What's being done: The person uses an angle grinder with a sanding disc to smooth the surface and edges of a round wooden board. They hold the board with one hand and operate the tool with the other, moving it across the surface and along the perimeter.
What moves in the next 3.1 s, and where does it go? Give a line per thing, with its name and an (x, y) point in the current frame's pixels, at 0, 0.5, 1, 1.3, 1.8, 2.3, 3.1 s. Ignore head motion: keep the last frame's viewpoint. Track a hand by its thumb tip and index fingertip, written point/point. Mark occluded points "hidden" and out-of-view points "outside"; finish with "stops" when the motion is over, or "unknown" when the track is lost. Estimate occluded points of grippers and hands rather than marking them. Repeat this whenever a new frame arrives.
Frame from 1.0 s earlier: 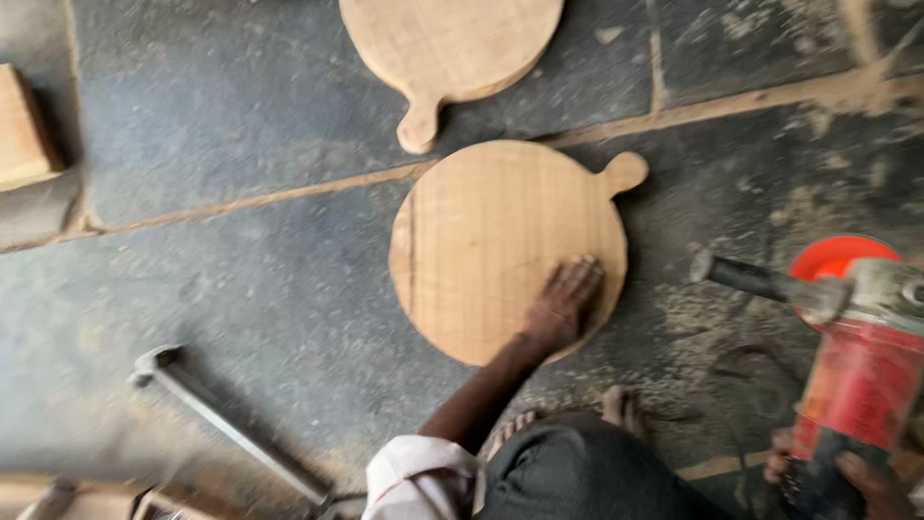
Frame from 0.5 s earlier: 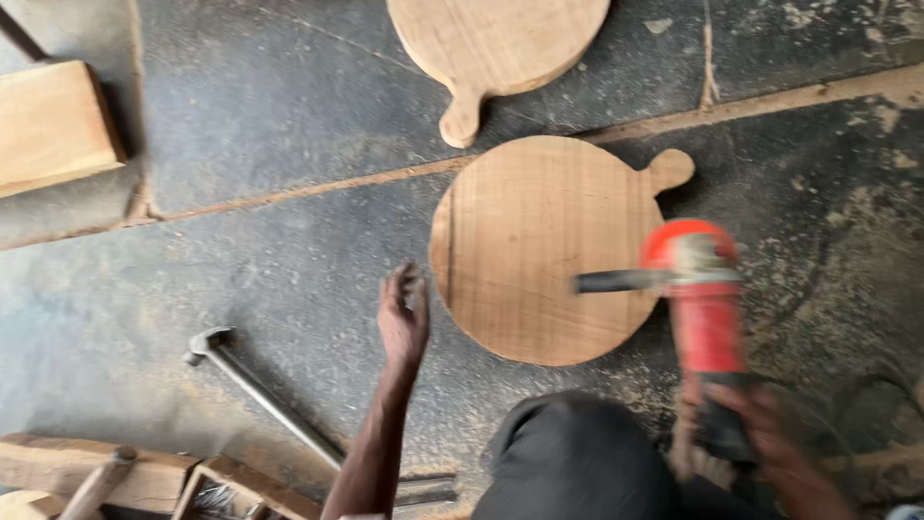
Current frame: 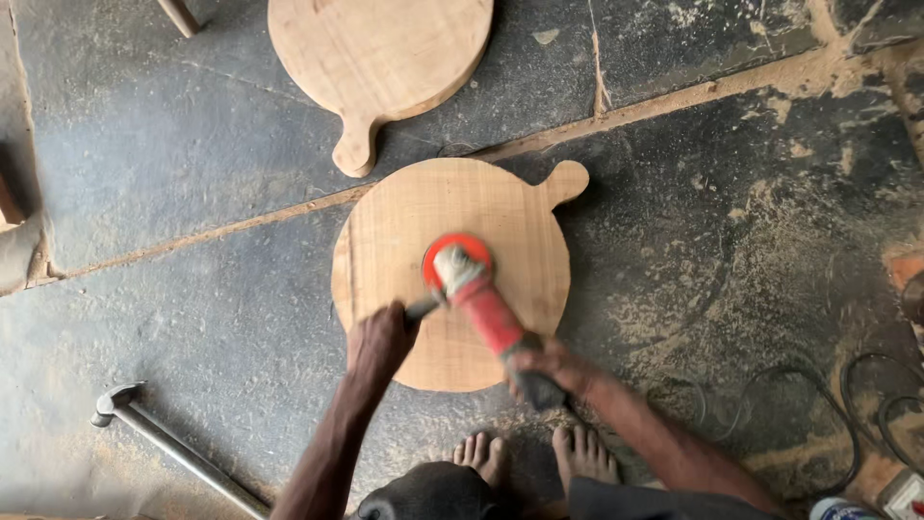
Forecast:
red angle grinder with orange sanding disc: (488, 312) (606, 226) (408, 275) (451, 343) (409, 264) (405, 162) (378, 257)
left hand: (416, 313)/(400, 316) (512, 227)/(505, 235) (342, 310)/(335, 312) (386, 375)/(381, 386) (355, 307)/(352, 314) (366, 226)/(367, 233) (355, 322)/(351, 325)
right hand: (517, 360)/(503, 342) (641, 261)/(619, 263) (442, 293)/(437, 293) (476, 378)/(471, 366) (421, 282)/(435, 286) (421, 170)/(446, 178) (393, 263)/(408, 256)

